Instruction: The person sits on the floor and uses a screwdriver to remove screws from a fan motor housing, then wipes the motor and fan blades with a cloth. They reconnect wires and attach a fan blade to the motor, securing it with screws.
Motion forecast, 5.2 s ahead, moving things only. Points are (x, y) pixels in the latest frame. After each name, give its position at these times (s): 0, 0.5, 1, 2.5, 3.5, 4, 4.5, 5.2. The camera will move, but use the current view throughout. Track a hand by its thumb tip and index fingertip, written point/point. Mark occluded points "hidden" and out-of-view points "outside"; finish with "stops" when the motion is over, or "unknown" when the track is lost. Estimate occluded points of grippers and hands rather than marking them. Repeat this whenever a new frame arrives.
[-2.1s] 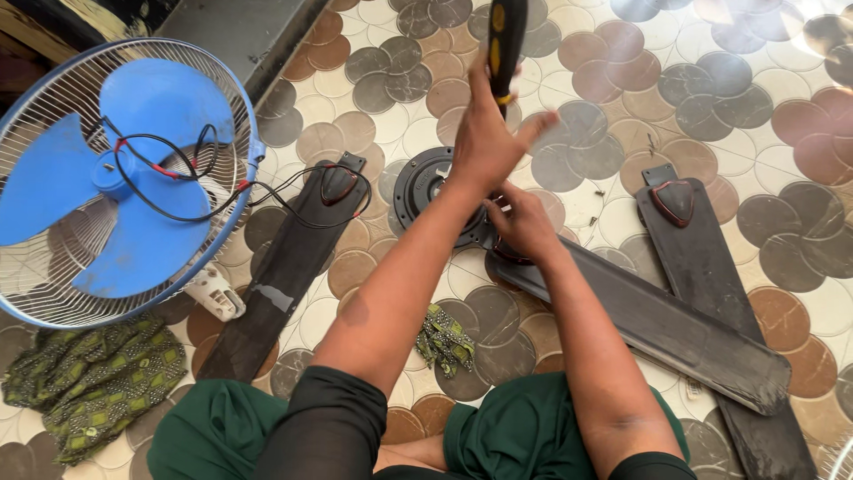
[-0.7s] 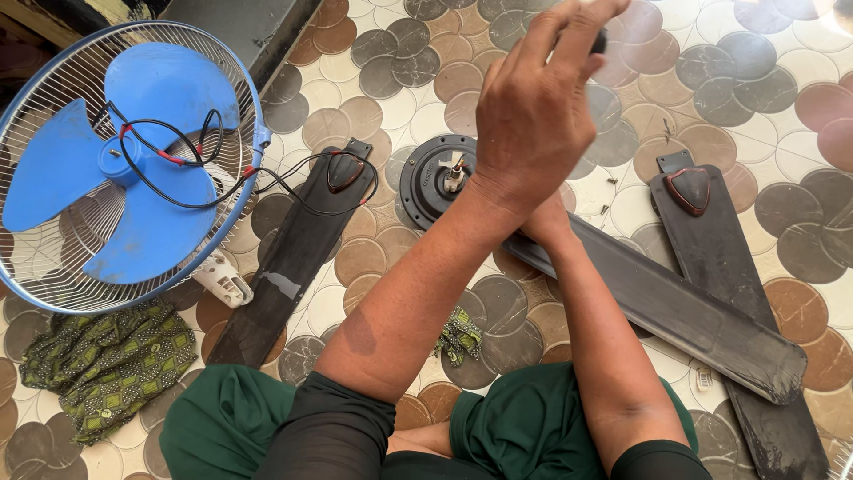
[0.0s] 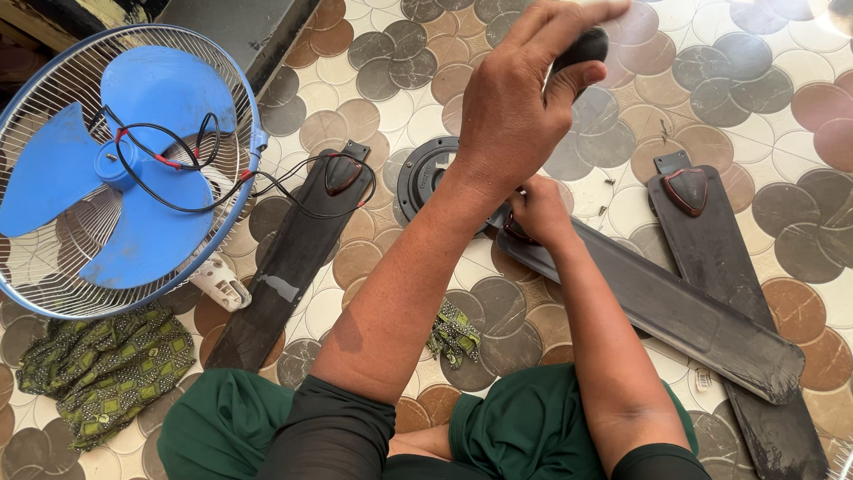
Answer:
black and yellow screwdriver: (576, 56) (620, 100) (623, 80) (559, 156) (518, 170) (555, 136) (595, 99) (562, 129)
left hand: (606, 65)/(616, 22) (664, 116)/(671, 67) (653, 93)/(651, 37) (752, 85)/(675, 130) (634, 60)/(647, 81) (615, 43)/(635, 86) (633, 69)/(624, 79) (605, 44)/(611, 63)
right hand: (506, 194)/(505, 181) (507, 198)/(512, 180) (502, 206)/(515, 177) (503, 195)/(509, 195) (498, 196)/(513, 193) (497, 210)/(507, 199) (499, 205)/(511, 207) (498, 208)/(506, 196)

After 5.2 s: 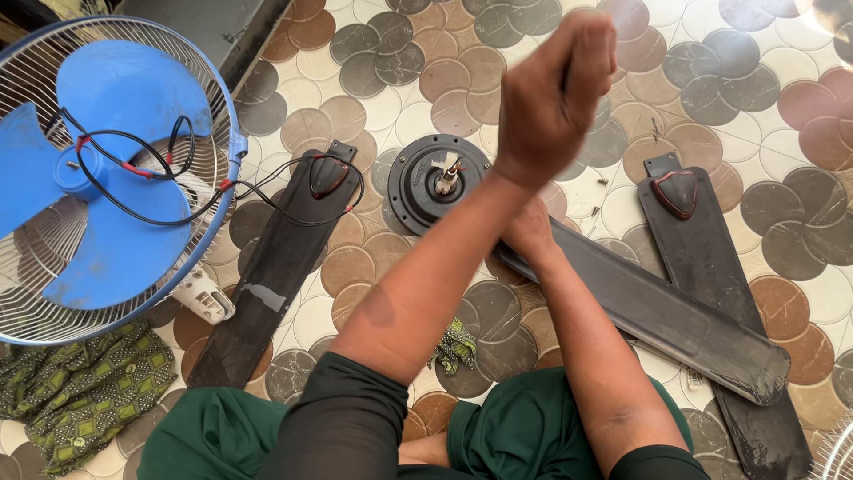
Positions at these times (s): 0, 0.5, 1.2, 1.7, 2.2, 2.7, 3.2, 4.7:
black and yellow screwdriver: (552, 130) (532, 147) (380, 279) (413, 286) stops
dark ceiling fan blade: (645, 309) (645, 309) (622, 284) (622, 284) (622, 284) (642, 294) (641, 233) (623, 231)
small screw: (594, 211) (594, 211) (594, 211) (563, 209) hidden hidden hidden hidden
left hand: (599, 40)/(604, 59) outside/(615, 46) (286, 236)/(304, 238) (399, 249)/(384, 226) (449, 204)/(406, 145) (452, 209)/(403, 152) (455, 199)/(391, 175) (474, 210)/(420, 165)
right hand: (486, 205)/(494, 192) (491, 200)/(503, 196) (475, 316)/(474, 305) (571, 204)/(577, 196) (593, 193)/(599, 197) (559, 227)/(582, 217) (521, 200)/(511, 192) (542, 197)/(574, 193)

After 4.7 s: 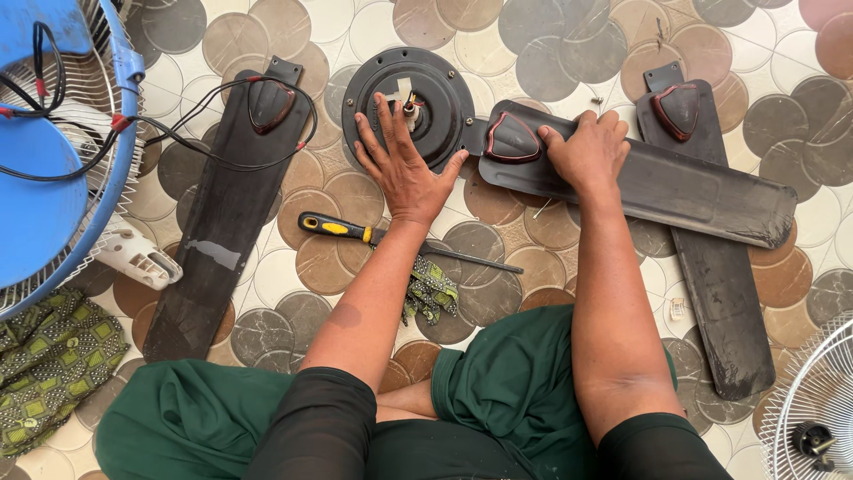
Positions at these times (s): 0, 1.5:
right hand: (544, 132)/(581, 126) (467, 146)/(471, 142)

